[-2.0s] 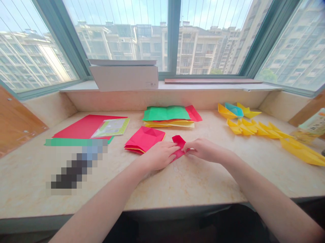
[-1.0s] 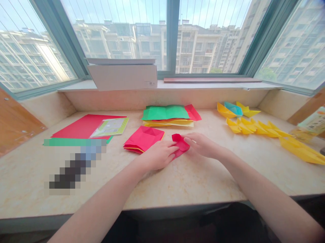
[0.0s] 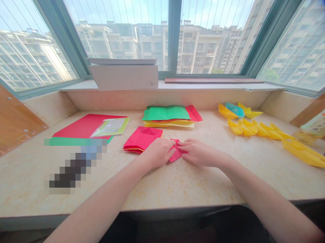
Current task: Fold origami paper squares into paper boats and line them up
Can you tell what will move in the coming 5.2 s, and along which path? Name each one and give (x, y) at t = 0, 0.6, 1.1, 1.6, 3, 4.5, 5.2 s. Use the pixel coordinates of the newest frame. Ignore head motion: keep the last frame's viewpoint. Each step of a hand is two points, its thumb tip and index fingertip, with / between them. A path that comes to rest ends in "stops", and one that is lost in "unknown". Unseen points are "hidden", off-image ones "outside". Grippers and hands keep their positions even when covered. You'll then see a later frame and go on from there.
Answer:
red folded origami paper: (175, 151) (174, 155) (174, 158) (174, 157) (176, 153) (183, 145) (181, 151)
right hand: (183, 155)/(179, 157) (187, 154)/(173, 154) (178, 153)/(175, 159) unknown

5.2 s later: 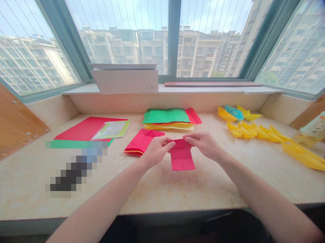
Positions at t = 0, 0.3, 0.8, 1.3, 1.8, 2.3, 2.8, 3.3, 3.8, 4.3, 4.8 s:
red folded origami paper: (181, 154) (179, 153) (180, 153) (181, 148) (184, 152) (174, 142) (174, 140) (174, 140) (174, 142) (175, 142) (178, 146)
left hand: (177, 143)/(178, 145) (175, 140)/(177, 146) (173, 137)/(174, 146) (172, 136)/(175, 140) (180, 146)/(183, 150) (171, 136)/(172, 137) (171, 135)/(167, 134) (171, 135)/(169, 137) (173, 138)/(171, 138) (174, 141)/(174, 140) (177, 143)/(177, 139)
right hand: (185, 139)/(181, 138) (185, 139)/(181, 140) (185, 137)/(183, 142) (188, 134)/(186, 137) (189, 135)/(187, 134) (187, 143)/(181, 135) (188, 149)/(180, 138) (189, 142)/(183, 140) (190, 142)/(189, 143) (190, 142)/(190, 145) (188, 135)/(188, 138)

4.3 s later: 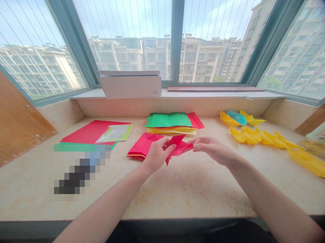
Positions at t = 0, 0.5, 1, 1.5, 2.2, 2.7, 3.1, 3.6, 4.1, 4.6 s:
red folded origami paper: (178, 146) (181, 151) (182, 155) (179, 154) (176, 150) (170, 145) (172, 144) (172, 144) (177, 140) (174, 139)
left hand: (177, 145)/(177, 144) (180, 148)/(180, 143) (185, 156)/(184, 150) (183, 152)/(183, 150) (182, 149)/(181, 150) (174, 140)/(173, 141) (173, 140)/(171, 140) (172, 139)/(171, 140) (180, 145)/(178, 143) (176, 141)/(178, 143)
right hand: (193, 146)/(192, 149) (191, 139)/(191, 142) (192, 142)/(192, 144) (191, 140)/(190, 142) (185, 142)/(179, 147) (183, 150)/(182, 134) (185, 149)/(180, 140) (185, 151)/(183, 151) (186, 145)/(184, 141) (184, 148)/(179, 147)

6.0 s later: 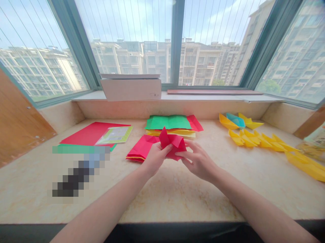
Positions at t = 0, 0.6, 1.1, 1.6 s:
red folded origami paper: (173, 144) (177, 148) stops
left hand: (175, 144)/(179, 145) (181, 150)/(179, 153) (180, 151)/(179, 145) (180, 151)/(177, 144)
right hand: (182, 157)/(174, 155) (189, 143)/(188, 133) (183, 150)/(179, 138) (190, 145)/(184, 142)

